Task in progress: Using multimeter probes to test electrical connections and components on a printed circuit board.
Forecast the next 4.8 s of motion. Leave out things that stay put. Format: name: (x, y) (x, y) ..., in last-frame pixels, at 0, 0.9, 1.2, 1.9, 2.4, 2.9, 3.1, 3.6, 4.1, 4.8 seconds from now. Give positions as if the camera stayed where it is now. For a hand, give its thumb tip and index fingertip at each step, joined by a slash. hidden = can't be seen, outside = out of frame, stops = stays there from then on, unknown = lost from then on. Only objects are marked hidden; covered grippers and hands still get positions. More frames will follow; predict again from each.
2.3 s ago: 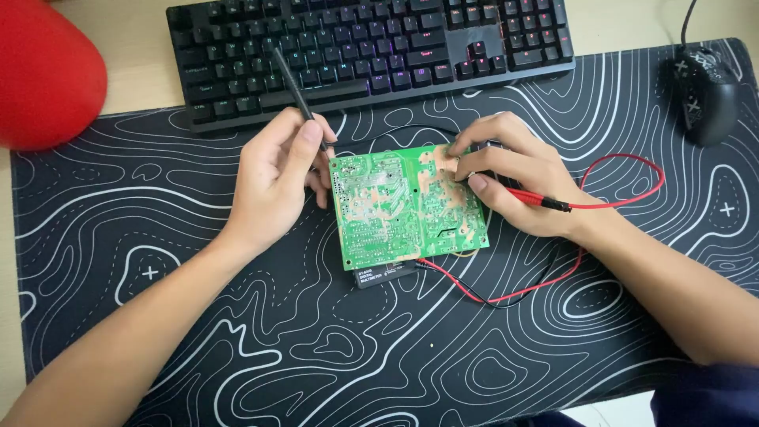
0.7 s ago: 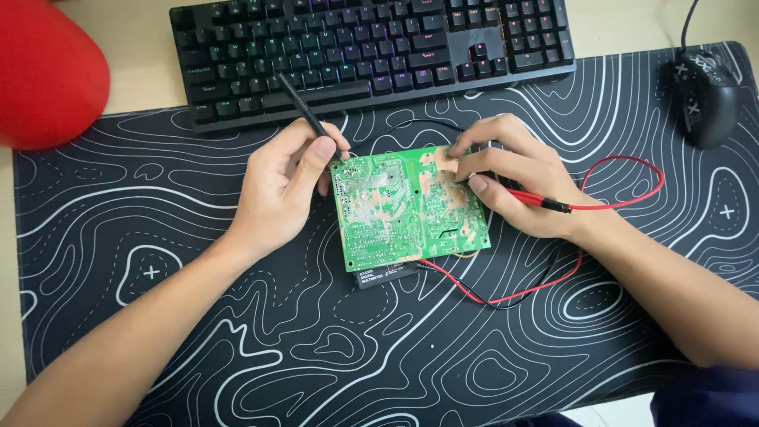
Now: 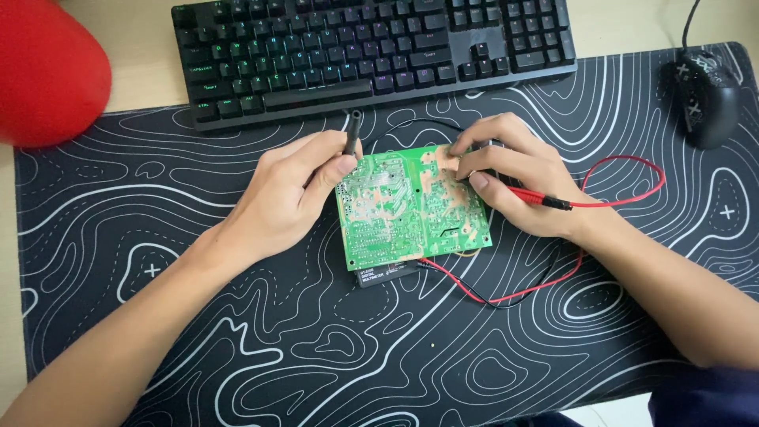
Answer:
black multimeter probe: (352, 135) (341, 122) (343, 126) (339, 124) (336, 124) (327, 123) stops
red multimeter probe: (521, 193) (521, 192) (521, 192) (523, 192) (514, 194) (514, 194) (515, 193) (507, 189) stops
left hand: (341, 156)/(356, 161) (336, 145)/(358, 157) (338, 150)/(360, 159) (337, 150)/(360, 155) (336, 150)/(359, 154) (332, 148)/(354, 152) (331, 144)/(353, 153) (333, 152)/(352, 154) stops
right hand: (473, 172)/(459, 180) (472, 172)/(458, 179) (473, 171)/(458, 178) (474, 172)/(459, 180) (465, 176)/(452, 177) (466, 177)/(453, 178) (469, 175)/(454, 174) (464, 174)/(455, 168) (462, 185)/(450, 170) (457, 181)/(442, 168)

